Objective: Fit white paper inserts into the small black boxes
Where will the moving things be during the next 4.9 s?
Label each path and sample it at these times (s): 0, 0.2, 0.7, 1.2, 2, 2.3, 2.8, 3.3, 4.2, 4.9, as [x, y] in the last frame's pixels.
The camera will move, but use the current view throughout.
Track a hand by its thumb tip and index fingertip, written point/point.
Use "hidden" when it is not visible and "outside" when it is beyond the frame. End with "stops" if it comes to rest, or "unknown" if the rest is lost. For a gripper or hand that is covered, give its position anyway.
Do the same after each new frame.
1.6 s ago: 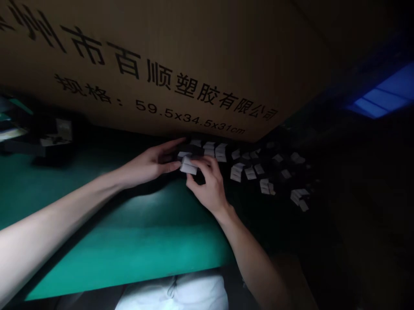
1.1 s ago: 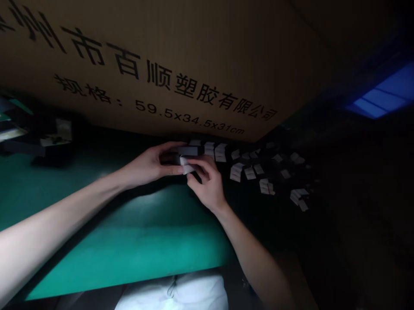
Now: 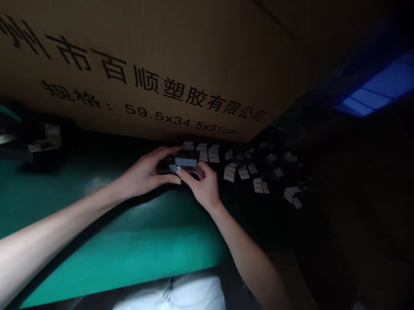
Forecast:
left hand: [183, 180]/[184, 150] [184, 174]/[183, 146] [182, 163]/[182, 157] [180, 166]/[182, 152] [182, 174]/[183, 149] [183, 173]/[181, 147] [180, 169]/[180, 149] [177, 160]/[178, 153] stops
right hand: [178, 171]/[183, 167] [181, 168]/[185, 166] [188, 170]/[183, 167] [187, 172]/[181, 171] [186, 174]/[177, 172] [187, 173]/[180, 171] [189, 171]/[182, 169] [193, 170]/[184, 166] [269, 180]/[266, 177] [278, 176]/[275, 175]

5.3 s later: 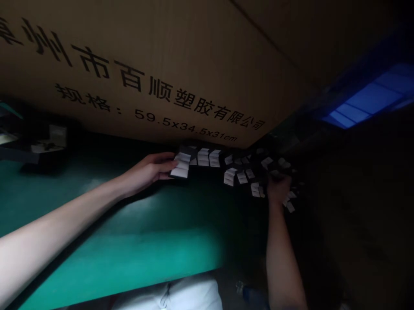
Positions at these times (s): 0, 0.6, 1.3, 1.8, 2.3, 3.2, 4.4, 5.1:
small black hinged box: [182, 163] [183, 163] [182, 164] [182, 165] [181, 167] [182, 171] [184, 174] [185, 173]
white folded paper insert: [180, 170] [181, 170] [181, 170] [180, 171] [180, 173] [180, 176] [183, 179] [184, 178]
flat white lid insert: hidden hidden [271, 162] [200, 167] [191, 163] [187, 163] [188, 165] [190, 164]
left hand: [180, 164]/[179, 155] [181, 165]/[179, 155] [180, 165]/[178, 155] [181, 164]/[179, 158] [183, 164]/[183, 163] [185, 166]/[187, 169] [187, 171]/[189, 177] [186, 170]/[189, 173]
right hand: [268, 173]/[278, 174] [270, 176]/[281, 171] [277, 160]/[276, 154] [204, 167]/[197, 163] [193, 172]/[189, 173] [193, 172]/[189, 171] [197, 167]/[192, 168] [195, 167]/[197, 160]

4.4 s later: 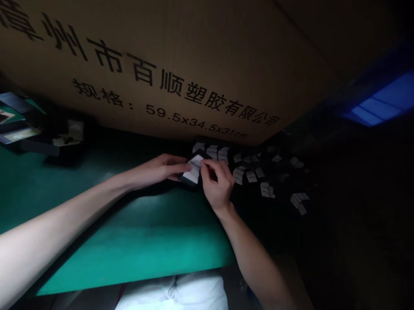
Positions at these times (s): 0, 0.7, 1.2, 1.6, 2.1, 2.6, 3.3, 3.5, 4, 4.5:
small black hinged box: [193, 170] [194, 169] [195, 174] [194, 175] [194, 176] [194, 174] [208, 180] [240, 196] [294, 198] [291, 201]
white folded paper insert: [191, 175] [192, 174] [191, 180] [191, 181] [191, 183] [192, 180] [206, 184] [237, 202] [289, 204] [288, 204]
flat white lid insert: [197, 161] [198, 160] [201, 165] [201, 165] [202, 166] [200, 165] [210, 172] hidden hidden hidden
left hand: [196, 167]/[197, 173] [195, 166]/[197, 169] [196, 171]/[197, 177] [197, 172]/[194, 180] [197, 173]/[191, 184] [197, 171]/[196, 178] [198, 174]/[201, 174] [196, 175]/[200, 170] [195, 172]/[199, 170] [195, 174]/[198, 173]
right hand: [205, 163]/[201, 164] [204, 163]/[206, 156] [197, 166]/[200, 150] [197, 166]/[199, 152] [197, 166]/[198, 154] [203, 166]/[200, 151] [216, 170]/[212, 161] [245, 188]/[239, 178] [297, 194]/[294, 193] [308, 193]/[304, 180]

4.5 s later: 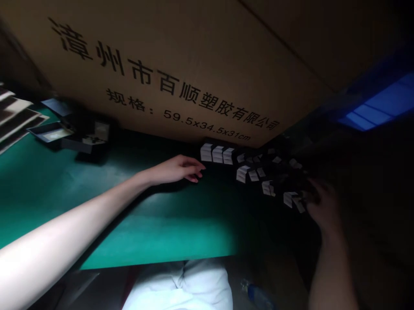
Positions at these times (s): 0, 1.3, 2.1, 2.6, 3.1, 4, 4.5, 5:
small black hinged box with tan interior: [94, 139] [179, 142] [189, 159] [189, 160] [189, 160] [190, 158] [191, 160] [187, 157]
white folded paper insert: hidden hidden [267, 188] [266, 188] [264, 187] [233, 187] [190, 161] [191, 158]
left hand: [205, 171]/[207, 171] [190, 148]/[197, 147] [190, 137]/[200, 155] [191, 139]/[200, 157] [193, 139]/[200, 158] [189, 134]/[199, 155] [197, 149]/[199, 151] [196, 165]/[195, 149]
right hand: [306, 191]/[302, 179] [183, 160]/[172, 158] [274, 198]/[271, 192] [269, 197]/[271, 195] [250, 194]/[251, 188] [235, 186]/[235, 181] [201, 161]/[199, 159] [202, 159]/[200, 158]

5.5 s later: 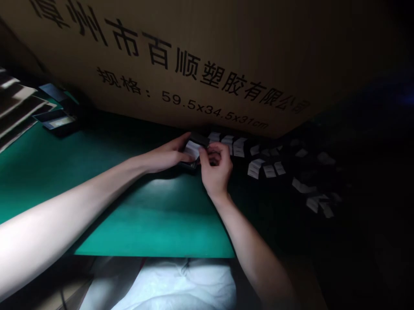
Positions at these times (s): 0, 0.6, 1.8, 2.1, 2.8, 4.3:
right hand: [202, 149]/[208, 148] [200, 148]/[206, 143] [187, 156]/[184, 146] [182, 158]/[183, 146] [193, 154]/[186, 148] [187, 157]/[187, 161]

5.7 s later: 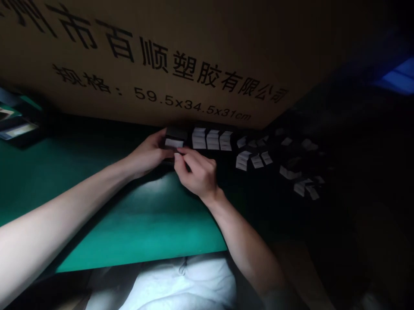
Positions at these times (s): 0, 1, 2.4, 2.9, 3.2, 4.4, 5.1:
left hand: [180, 155]/[182, 141] [181, 161]/[186, 150] [174, 160]/[188, 135] [182, 155]/[187, 136] [182, 154]/[187, 136] [182, 155]/[187, 137] [185, 154]/[184, 141]
right hand: [179, 153]/[179, 164] [200, 132]/[190, 151] [173, 157]/[171, 145] [163, 162]/[169, 144] [162, 162]/[170, 144] [164, 160]/[172, 145] [161, 161]/[170, 147]

